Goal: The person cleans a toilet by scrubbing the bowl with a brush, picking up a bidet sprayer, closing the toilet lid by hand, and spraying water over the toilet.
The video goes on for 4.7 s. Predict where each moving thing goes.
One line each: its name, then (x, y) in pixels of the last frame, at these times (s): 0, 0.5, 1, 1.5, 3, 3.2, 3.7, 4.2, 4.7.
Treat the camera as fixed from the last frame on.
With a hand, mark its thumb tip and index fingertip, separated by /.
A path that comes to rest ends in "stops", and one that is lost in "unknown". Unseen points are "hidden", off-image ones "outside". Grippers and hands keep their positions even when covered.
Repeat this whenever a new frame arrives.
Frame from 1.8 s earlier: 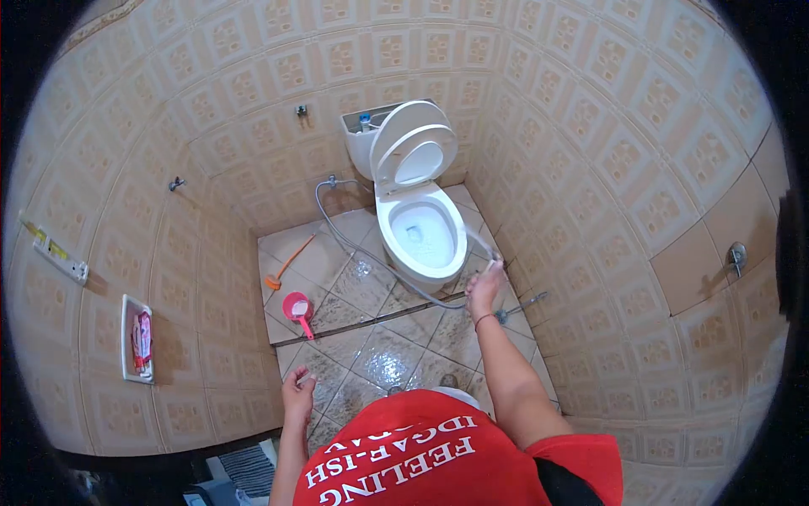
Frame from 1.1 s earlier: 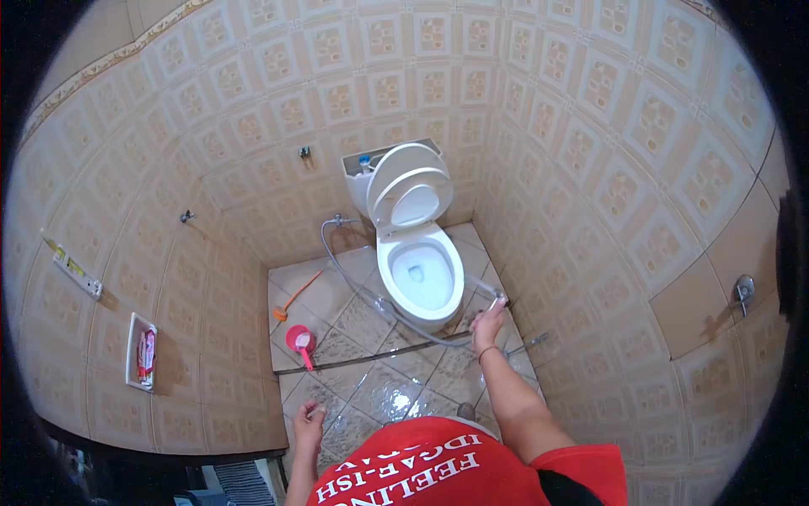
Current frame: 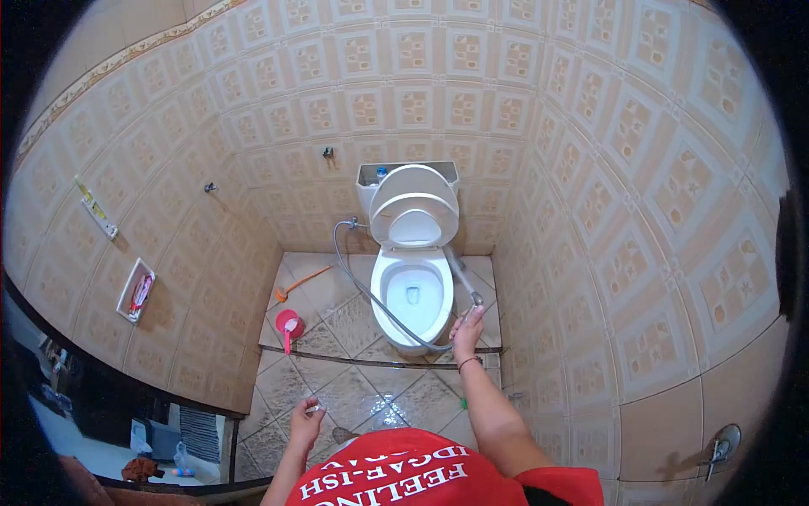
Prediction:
chrome bidet sprayer with hose: (475, 305) (460, 299) (459, 283) (403, 285) (479, 311) (482, 328) (424, 203) (419, 228) (422, 321)
white toilet seat ring: (415, 221) (415, 221) (415, 221) (415, 221) (415, 221) (415, 221) (409, 218) (417, 243) (416, 292)
left hand: (324, 411)/(317, 401) (331, 400)/(324, 391) (326, 403)/(319, 394) (318, 411)/(310, 401) (333, 391)/(325, 382) (343, 356)/(337, 349) (373, 221)/(368, 215) (394, 195)/(393, 182) (392, 196)/(391, 182)
right hand: (482, 308)/(465, 315) (465, 302)/(450, 310) (460, 286)/(450, 295) (407, 290)/(406, 300) (482, 308)/(468, 315) (488, 323)/(472, 330) (419, 194)/(418, 206) (413, 223)/(417, 231) (429, 310)/(420, 316)

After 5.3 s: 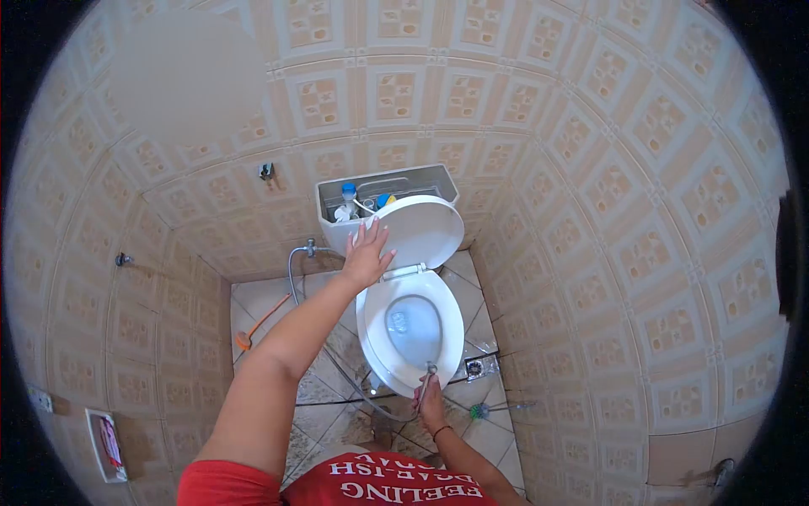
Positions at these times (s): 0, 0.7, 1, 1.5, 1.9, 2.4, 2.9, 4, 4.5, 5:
chrome bidet sprayer with hose: (429, 377) (441, 344) (447, 341) (446, 342) (443, 341) (442, 360) (466, 415) (439, 392) (435, 318) (451, 328)
white toilet lid: (420, 240) (420, 255) (415, 234) (416, 234) (414, 237) (403, 243) (404, 269) (404, 269) (416, 288) (418, 246)
right hand: (436, 377)/(422, 383) (449, 349)/(434, 363) (457, 347)/(440, 359) (455, 347)/(439, 360) (452, 347)/(435, 361) (450, 367)/(435, 381) (478, 421)/(459, 430) (449, 386)/(426, 394) (445, 314)/(428, 325) (459, 332)/(441, 335)

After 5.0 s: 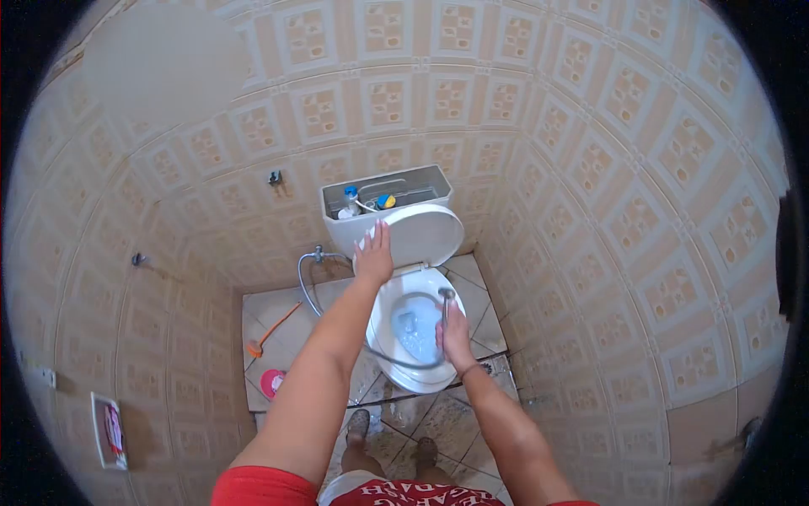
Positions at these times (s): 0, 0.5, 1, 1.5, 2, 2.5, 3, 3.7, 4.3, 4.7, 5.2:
chrome bidet sprayer with hose: (446, 304) (427, 330) (447, 348) (451, 398) (419, 406) (440, 399) (411, 340) (409, 342) (438, 381) (412, 397) (408, 329)
right hand: (454, 305)/(437, 312) (432, 336)/(416, 344) (447, 351)/(431, 358) (455, 402)/(436, 405) (423, 410)/(403, 413) (438, 403)/(419, 406) (414, 348)/(401, 356) (412, 348)/(401, 357) (437, 387)/(424, 390) (415, 404)/(397, 409) (414, 340)/(396, 345)

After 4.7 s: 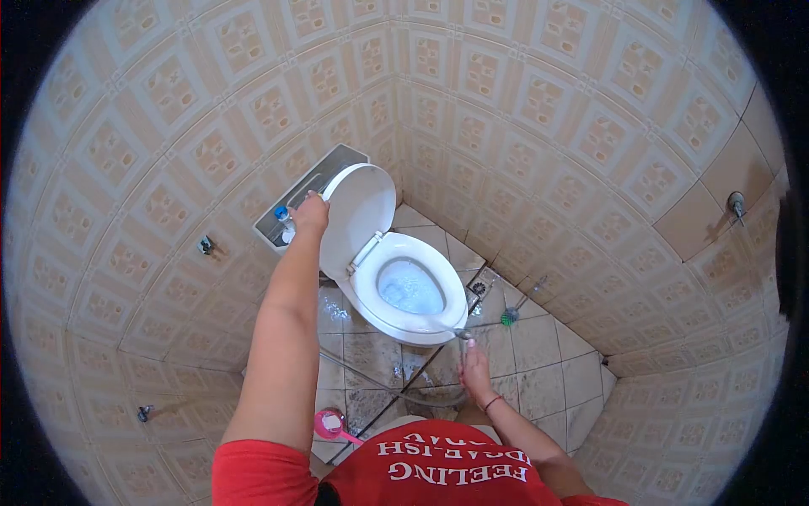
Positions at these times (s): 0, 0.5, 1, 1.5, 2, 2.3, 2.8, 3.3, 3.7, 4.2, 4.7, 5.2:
chrome bidet sprayer with hose: (464, 340) (435, 286) (451, 268) (471, 244) (446, 243) (446, 257) (468, 298) (470, 297) (487, 265) (487, 250) (478, 243) (495, 233)
left hand: (327, 203)/(311, 194) (328, 201)/(313, 194) (289, 231)/(270, 228) (322, 404)/(314, 408) outside outside outside outside (501, 504)/(497, 505) (519, 497)/(519, 496) (523, 499)/(521, 498) outside
right hand: (471, 343)/(460, 358) (448, 289)/(432, 305) (457, 271)/(441, 280) (480, 245)/(471, 259) (461, 247)/(447, 260) (461, 262)/(451, 275) (479, 301)/(470, 318) (484, 291)/(478, 309) (494, 263)/(490, 281) (500, 256)/(490, 263) (492, 249)/(484, 255) (506, 238)/(493, 248)

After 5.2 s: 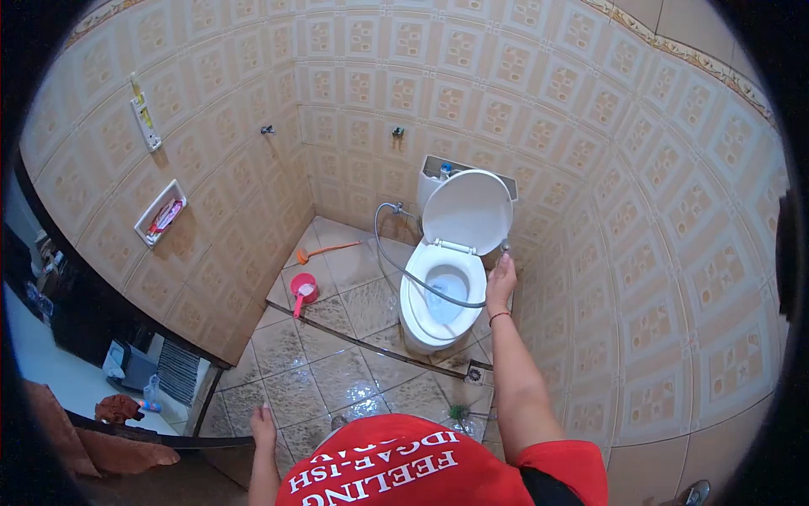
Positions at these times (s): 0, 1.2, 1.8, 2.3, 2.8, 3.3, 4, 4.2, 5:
chrome bidet sprayer with hose: (504, 252) (449, 252) (467, 252) (458, 286) (442, 315) (472, 306) (460, 266) (455, 263) (446, 256)
left hand: (261, 406)/(262, 410) (228, 373)/(229, 377) (221, 367)/(222, 370) (222, 375)/(225, 382) (227, 376)/(227, 383) (225, 373)/(228, 377) (221, 374)/(224, 381) (222, 369)/(225, 376) (217, 367)/(219, 368)
right hand: (505, 257)/(496, 263) (456, 257)/(445, 267) (471, 258)/(459, 268) (465, 289)/(446, 297) (451, 317)/(433, 325) (474, 312)/(458, 318) (458, 273)/(449, 281) (455, 271)/(448, 278) (455, 264)/(439, 273)

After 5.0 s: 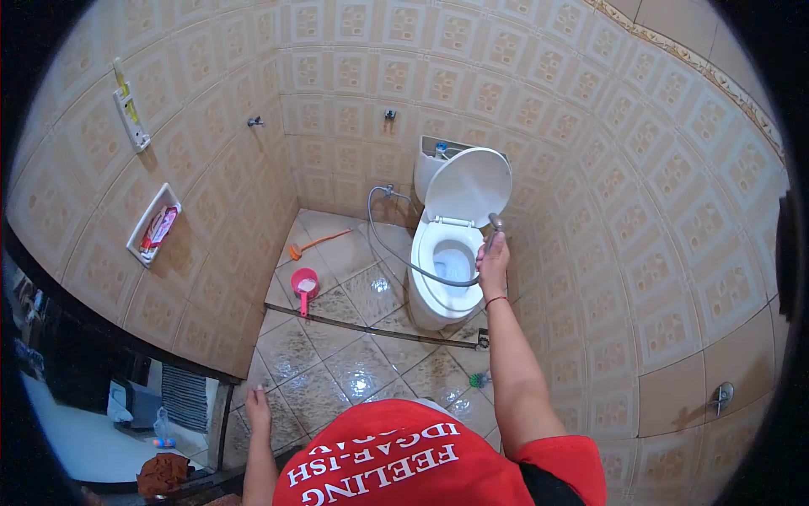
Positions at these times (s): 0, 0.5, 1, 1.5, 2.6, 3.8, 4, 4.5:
chrome bidet sprayer with hose: (494, 228) (512, 234) (488, 237) (403, 227) (389, 231) (458, 284) (456, 276) (454, 254)
white toilet lid: (469, 187) (469, 187) (469, 187) (469, 187) (455, 252) (442, 243) stops
left hand: (257, 387)/(255, 387) (262, 382)/(259, 382) (303, 337)/(294, 334) (412, 259)/(414, 265) (393, 261)/(392, 273) (285, 278)/(285, 274) (261, 282)/(260, 282) (270, 304)/(267, 301)
right hand: (505, 234)/(487, 244) (518, 239)/(502, 248) (495, 240)/(482, 249) (411, 203)/(404, 226) (458, 304)/(452, 301) (462, 289)/(444, 294) (462, 283)/(444, 287) (459, 261)/(442, 271)

